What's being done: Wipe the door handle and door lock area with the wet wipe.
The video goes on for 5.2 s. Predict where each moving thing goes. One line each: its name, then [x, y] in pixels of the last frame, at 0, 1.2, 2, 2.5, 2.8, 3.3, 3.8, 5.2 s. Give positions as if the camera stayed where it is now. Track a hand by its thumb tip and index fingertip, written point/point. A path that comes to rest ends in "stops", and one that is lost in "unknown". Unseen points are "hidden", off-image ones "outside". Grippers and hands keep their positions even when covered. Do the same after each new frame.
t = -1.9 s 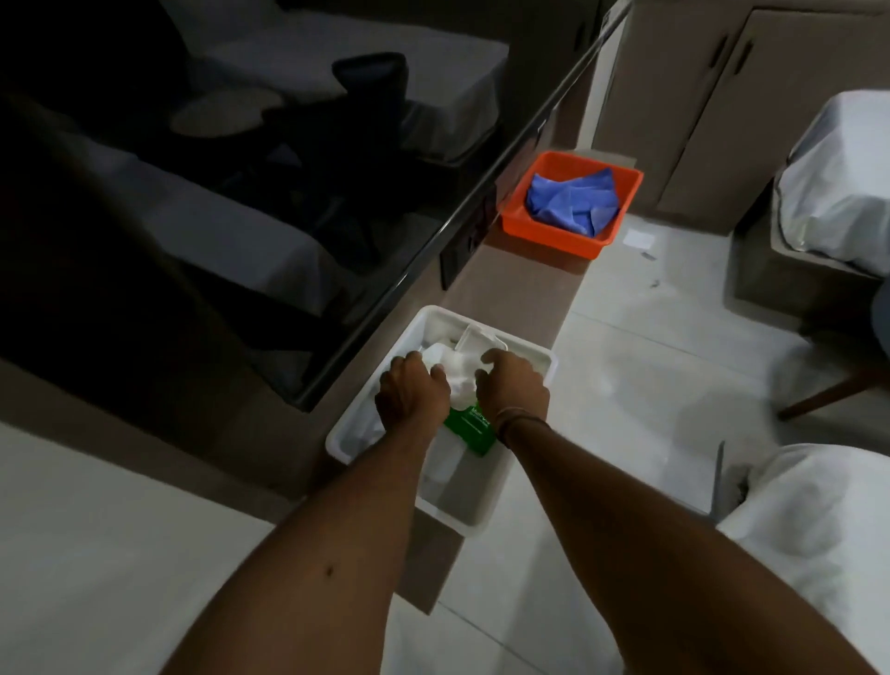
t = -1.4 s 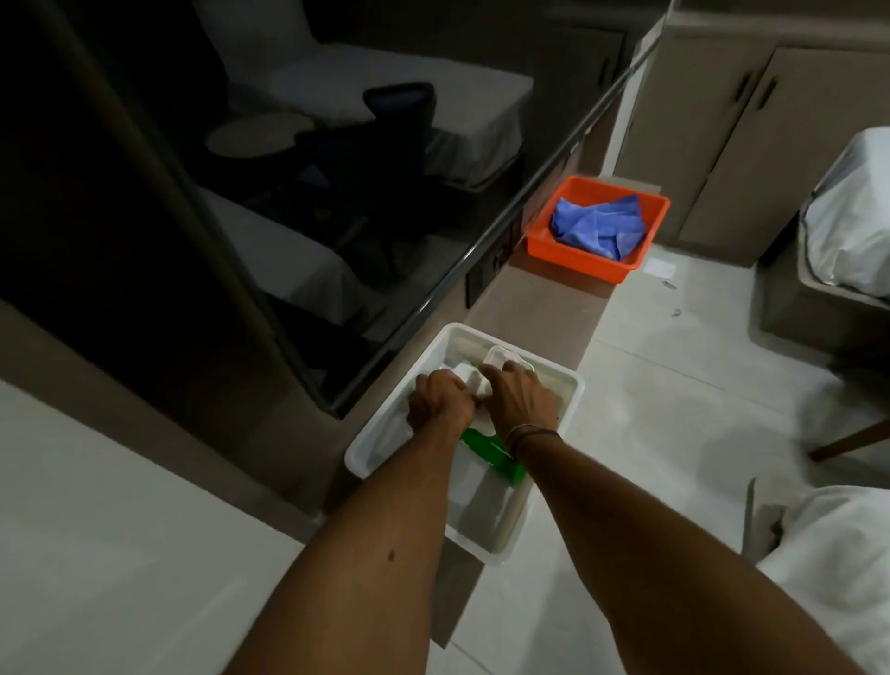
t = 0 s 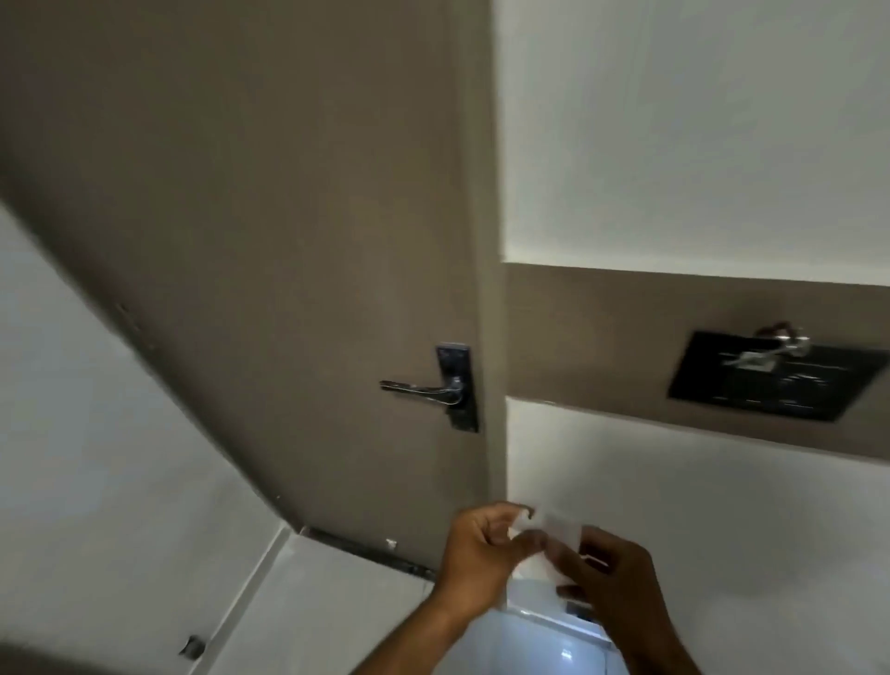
white wet wipe: [547, 544] [436, 385] [421, 388] [376, 388] [418, 393] [428, 386] [459, 393] [439, 349]
left hand: [545, 541]/[543, 526] [386, 271]/[367, 230] [376, 277]/[361, 235] stops
right hand: [545, 551]/[547, 540] [451, 440]/[450, 388] [447, 417]/[438, 380] [377, 386]/[391, 378] [441, 418]/[436, 389] [461, 424]/[441, 383] [457, 402]/[474, 388] [407, 387]/[448, 350]

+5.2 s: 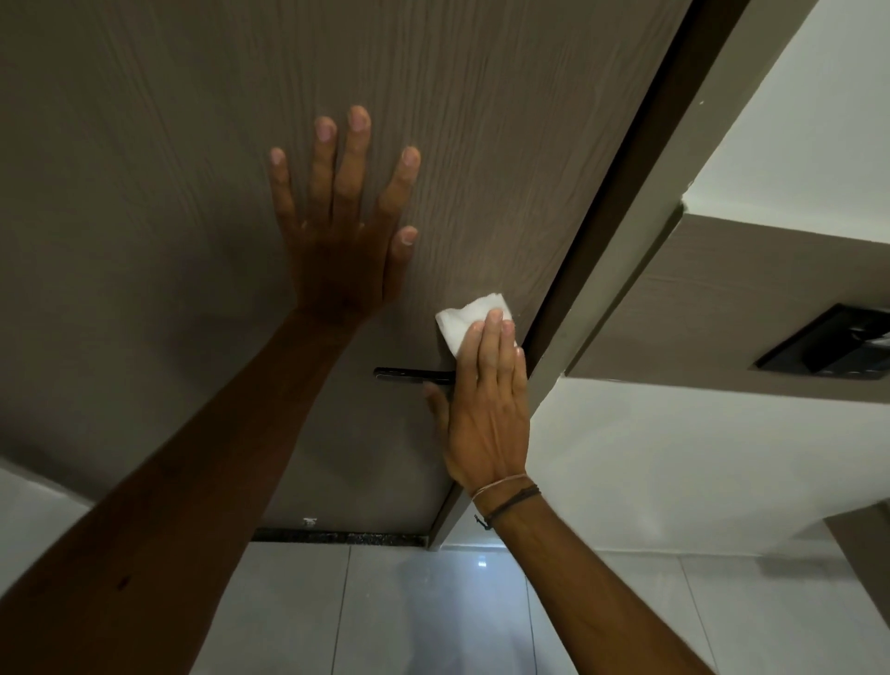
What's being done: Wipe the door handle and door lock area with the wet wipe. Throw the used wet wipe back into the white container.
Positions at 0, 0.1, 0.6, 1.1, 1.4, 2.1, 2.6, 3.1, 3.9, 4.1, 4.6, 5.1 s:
white wet wipe: [473, 322] [485, 311] [482, 325] [476, 362] [466, 365] [387, 381] [386, 378] [452, 382] [536, 416] [625, 463] outside outside
left hand: [400, 222]/[391, 143] [401, 221]/[394, 142] [403, 222]/[395, 141] [403, 222]/[393, 138] [402, 220]/[391, 139] [401, 222]/[387, 141] [402, 223]/[391, 142] [401, 219]/[390, 143] [524, 397]/[487, 349] [644, 498]/[595, 428] outside outside
right hand: [428, 375]/[483, 322] [428, 362]/[492, 313] [434, 388]/[488, 330] [517, 429]/[495, 374] [512, 386]/[487, 344] [413, 381]/[406, 365] [406, 386]/[389, 361] [476, 396]/[454, 370] [512, 431]/[559, 368] [611, 488]/[680, 408] outside outside

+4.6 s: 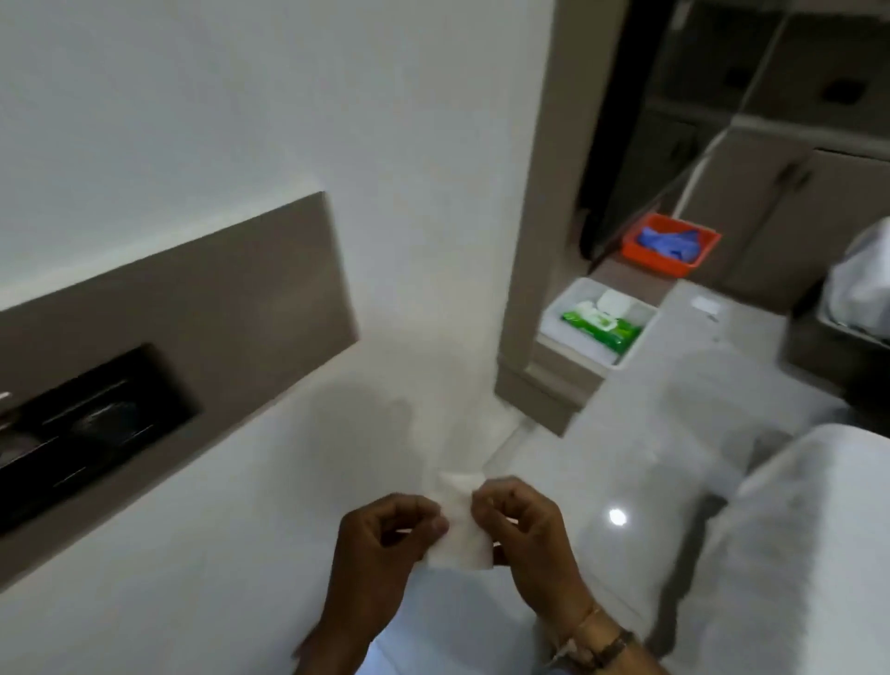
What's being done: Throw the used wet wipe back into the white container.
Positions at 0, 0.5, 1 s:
white wet wipe: [460, 523] [622, 351] [599, 315]
left hand: [443, 534]/[439, 523] [615, 351]/[612, 341] [591, 315]/[591, 314]
right hand: [472, 511]/[470, 499] [627, 356]/[625, 346] [620, 311]/[614, 316]

